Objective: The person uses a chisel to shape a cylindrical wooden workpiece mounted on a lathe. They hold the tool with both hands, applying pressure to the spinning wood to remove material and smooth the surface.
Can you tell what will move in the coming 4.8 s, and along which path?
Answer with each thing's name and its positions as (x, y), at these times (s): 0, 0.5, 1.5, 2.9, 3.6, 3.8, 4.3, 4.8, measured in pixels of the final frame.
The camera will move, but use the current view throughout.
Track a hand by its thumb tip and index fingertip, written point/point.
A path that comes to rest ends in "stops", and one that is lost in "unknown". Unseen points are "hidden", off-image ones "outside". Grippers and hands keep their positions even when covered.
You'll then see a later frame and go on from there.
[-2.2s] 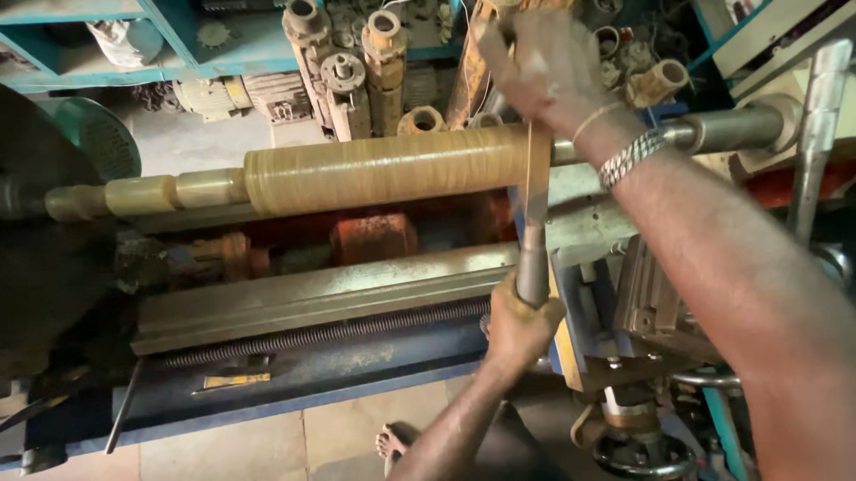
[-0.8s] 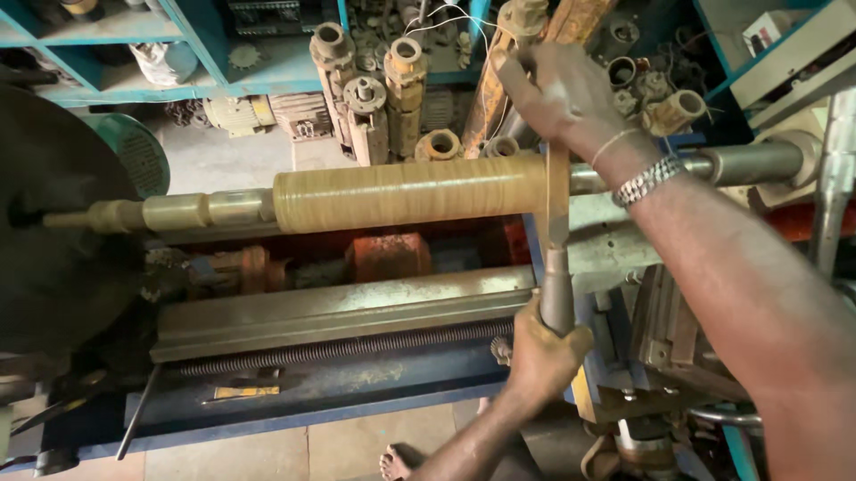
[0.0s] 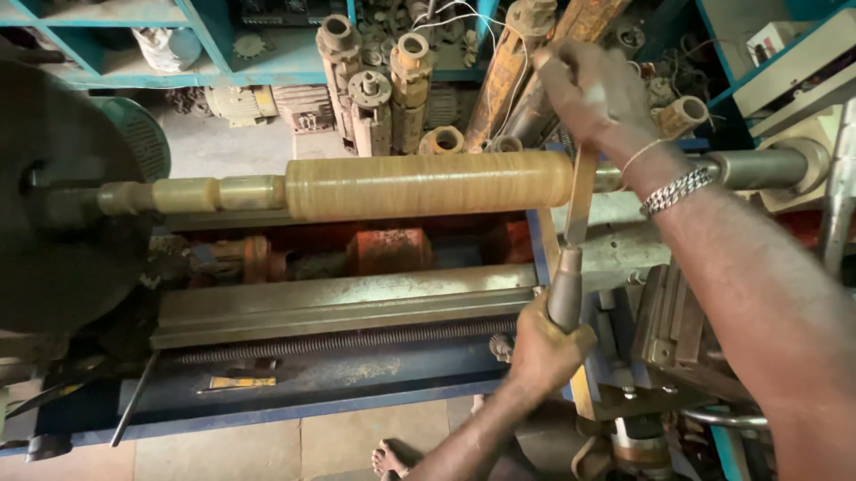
flat chisel with metal handle: (576, 224) (578, 222) (575, 221) (561, 225) (563, 234) (562, 224) (563, 237) (565, 239)
left hand: (583, 336)/(566, 308) (595, 323)/(579, 308) (590, 319)/(575, 314) (579, 338)/(567, 325) (577, 339)/(566, 329) (581, 338)/(570, 324) (579, 335)/(568, 322) (581, 332)/(566, 310)
right hand: (544, 61)/(550, 62) (543, 55)/(550, 84) (551, 50)/(559, 57) (535, 56)/(540, 80) (537, 59)/(527, 95) stops

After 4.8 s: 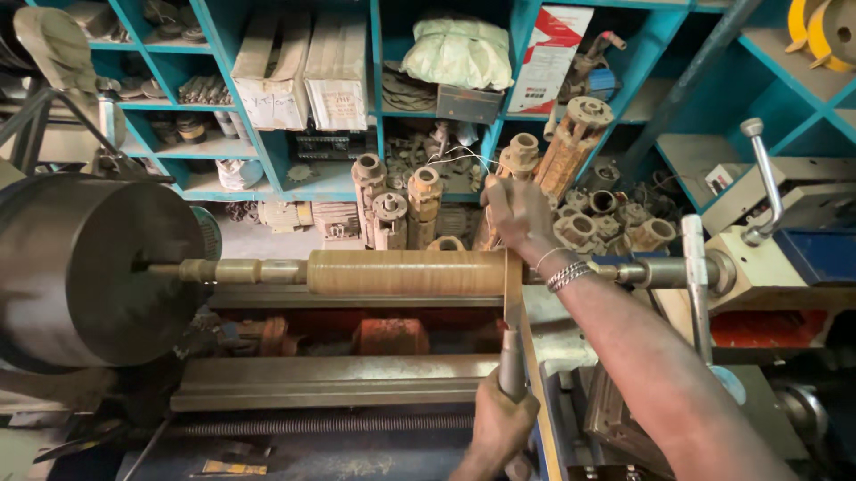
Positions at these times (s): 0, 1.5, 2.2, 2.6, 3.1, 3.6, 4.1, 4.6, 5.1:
flat chisel with metal handle: (512, 307) (511, 302) (507, 320) (499, 305) (497, 317) (506, 306) (513, 308) (512, 299) (509, 315)
left hand: (533, 390)/(523, 371) (525, 385)/(512, 363) (528, 378)/(512, 357) (522, 387)/(515, 377) (517, 395)/(509, 385) (529, 400)/(519, 391) (539, 412)/(524, 392) (539, 410)/(527, 395) (533, 406)/(523, 397)
right hand: (488, 175)/(483, 202) (481, 177)/(482, 207) (474, 181)/(483, 210) (469, 182)/(472, 209) (467, 189)/(472, 214) (483, 179)/(482, 206) (481, 178)/(482, 206) (481, 173)/(484, 202) (472, 192)/(476, 210)

